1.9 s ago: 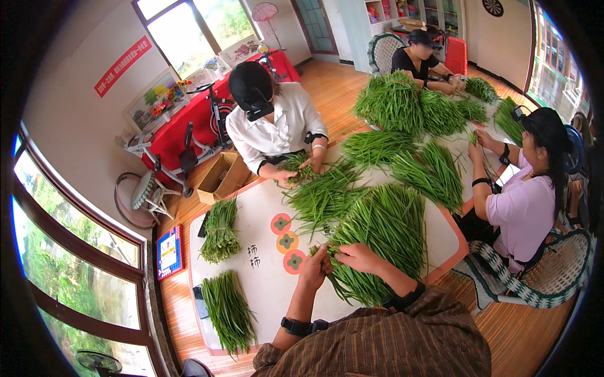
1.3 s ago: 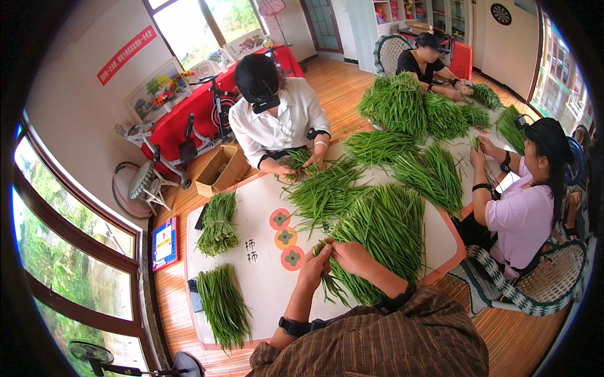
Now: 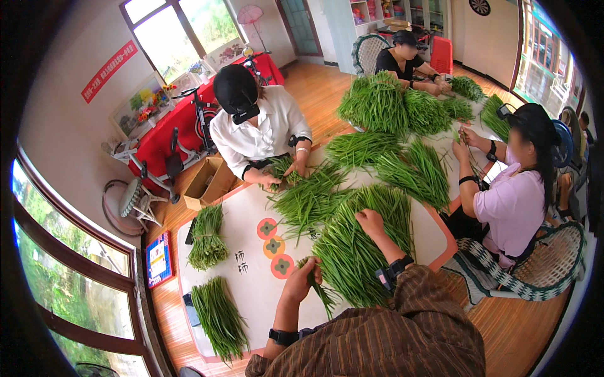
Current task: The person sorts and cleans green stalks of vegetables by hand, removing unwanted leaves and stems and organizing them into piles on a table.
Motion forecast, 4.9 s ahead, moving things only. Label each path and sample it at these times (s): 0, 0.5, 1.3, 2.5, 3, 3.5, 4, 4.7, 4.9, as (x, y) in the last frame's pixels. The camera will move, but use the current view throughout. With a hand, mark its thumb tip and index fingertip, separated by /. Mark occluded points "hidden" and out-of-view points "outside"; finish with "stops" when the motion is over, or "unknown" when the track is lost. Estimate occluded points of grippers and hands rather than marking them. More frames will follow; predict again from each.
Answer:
left hand: (312, 258)/(319, 262) (308, 263)/(315, 266) (309, 253)/(314, 249) (292, 256)/(300, 257) (301, 257)/(306, 251) (313, 257)/(318, 255) (321, 260)/(326, 263) (313, 258)/(319, 263) (314, 260)/(321, 265)
right hand: (354, 214)/(359, 217) (354, 210)/(360, 209) (321, 247)/(325, 247) (351, 237)/(358, 235) (346, 243)/(351, 239) (321, 264)/(322, 262) (320, 246)/(321, 247) (322, 256)/(324, 258) (321, 258)/(321, 262)

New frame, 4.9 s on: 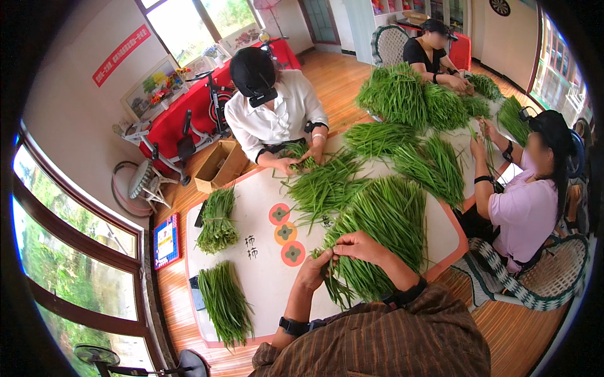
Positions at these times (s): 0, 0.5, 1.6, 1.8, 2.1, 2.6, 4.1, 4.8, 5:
bunch of green stalks: (330, 279) (327, 275) (331, 280) (332, 280) (325, 283) (320, 279) (326, 277) (318, 274) (322, 280)
left hand: (328, 249)/(334, 254) (327, 246)/(333, 250) (330, 249)/(336, 256) (330, 249)/(335, 255) (324, 249)/(330, 254) (319, 249)/(324, 246) (325, 247)/(332, 247) (304, 248)/(310, 247) (309, 247)/(316, 246)
right hand: (335, 247)/(334, 251) (339, 245)/(341, 248) (330, 244)/(326, 244) (328, 247)/(326, 248) (344, 227)/(346, 230) (358, 222)/(362, 223) (335, 252)/(337, 248) (356, 227)/(358, 224) (352, 221)/(354, 217)

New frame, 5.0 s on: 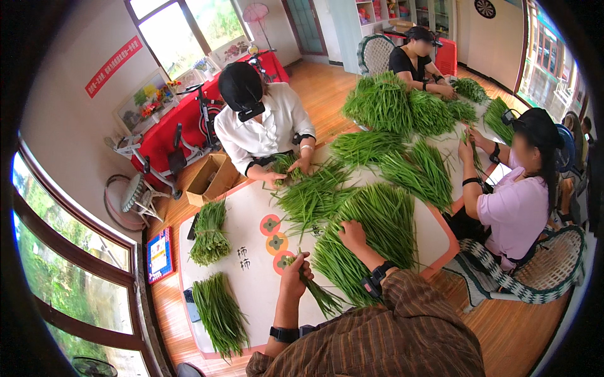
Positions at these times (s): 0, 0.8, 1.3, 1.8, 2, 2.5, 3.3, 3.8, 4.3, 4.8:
bunch of green stalks: (313, 287) (314, 280) (303, 280) (292, 279) (290, 279) (286, 277) (283, 275) (282, 275) (296, 286) (310, 292)
left hand: (300, 255)/(306, 255) (300, 250)/(306, 247) (278, 253)/(287, 255) (262, 255)/(270, 257) (258, 255)/(265, 258) (251, 256)/(257, 257) (246, 259)/(252, 260) (245, 260)/(251, 261) (268, 253)/(279, 246) (295, 253)/(311, 255)
right hand: (341, 230)/(344, 226) (319, 257)/(320, 261) (318, 263)/(319, 268) (321, 268)/(320, 271) (323, 270)/(321, 272) (327, 271)/(323, 271) (330, 265)/(328, 267) (331, 265)/(329, 268) (320, 253)/(325, 253) (303, 259)/(302, 257)

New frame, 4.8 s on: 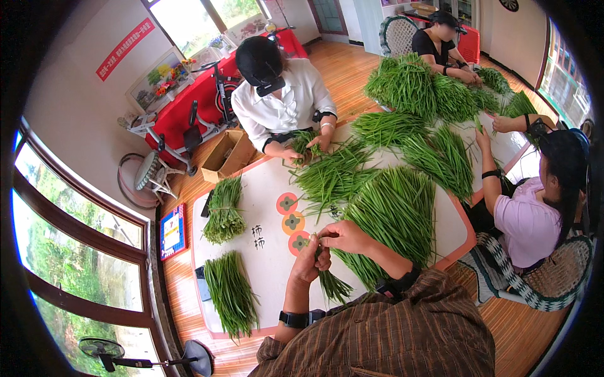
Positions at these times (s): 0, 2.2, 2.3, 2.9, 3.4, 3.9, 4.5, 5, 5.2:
bunch of green stalks: (326, 275) (228, 288) hidden hidden hidden hidden hidden hidden hidden
left hand: (313, 234)/(329, 237) (211, 262)/(204, 263) (217, 268)/(213, 268) (344, 272)/(348, 271) (357, 296)/(361, 293) (343, 298)/(347, 293) (339, 296)/(343, 291) (343, 288)/(342, 282) (320, 288)/(326, 281)
right hand: (321, 241)/(320, 238) (339, 268)/(343, 264) (342, 267)/(346, 264) (372, 250)/(372, 250) (383, 266)/(383, 263) (378, 245)/(380, 241) (362, 221)/(365, 219) (362, 271)/(364, 263) (373, 220)/(378, 216)

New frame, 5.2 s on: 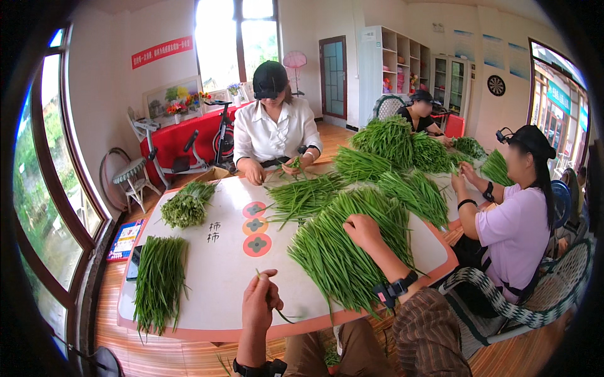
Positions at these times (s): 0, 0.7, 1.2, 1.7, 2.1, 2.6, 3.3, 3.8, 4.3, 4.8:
small bunch of green stalks: (274, 303) (300, 314) (302, 300) (300, 317) (300, 325) (288, 330) (279, 329) (288, 328) (297, 321) (275, 309)
left hand: (268, 278)/(277, 275) (293, 274)/(302, 269) (293, 261)/(300, 262) (294, 275)/(303, 280) (300, 288)/(308, 293) (297, 294)/(303, 300) (276, 289)/(284, 294) (278, 288)/(288, 292) (284, 281)/(291, 274) (250, 280)/(263, 282)
right hand: (341, 227)/(347, 227) (335, 240)/(337, 239) (311, 278)/(313, 273) (315, 267)/(313, 262) (307, 275)/(303, 273) (310, 293)/(308, 288) (322, 321)/(330, 318) (328, 238)/(336, 235) (316, 264)/(320, 260) (315, 265)/(320, 264)

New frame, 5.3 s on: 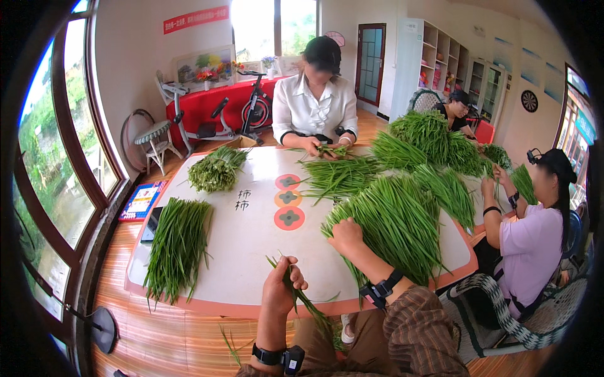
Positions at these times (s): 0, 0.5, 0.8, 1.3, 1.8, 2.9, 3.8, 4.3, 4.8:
small bunch of green stalks: (298, 293) (306, 296) (315, 300) (340, 271) (293, 269) (300, 272) (345, 317) (345, 328) (347, 324)
left hand: (280, 257)/(293, 261) (291, 261)/(303, 264) (301, 260)/(313, 261) (338, 229)/(341, 224) (267, 231)/(278, 229) (270, 237)/(283, 235) (348, 289)/(357, 298) stops
right hand: (333, 237)/(337, 234) (352, 213)/(351, 216) (372, 203)/(369, 208) (351, 222)/(347, 221) (345, 226)/(339, 232) (334, 259)/(332, 259) (352, 266)/(327, 268) (338, 279)/(321, 289) (349, 269)/(335, 271)

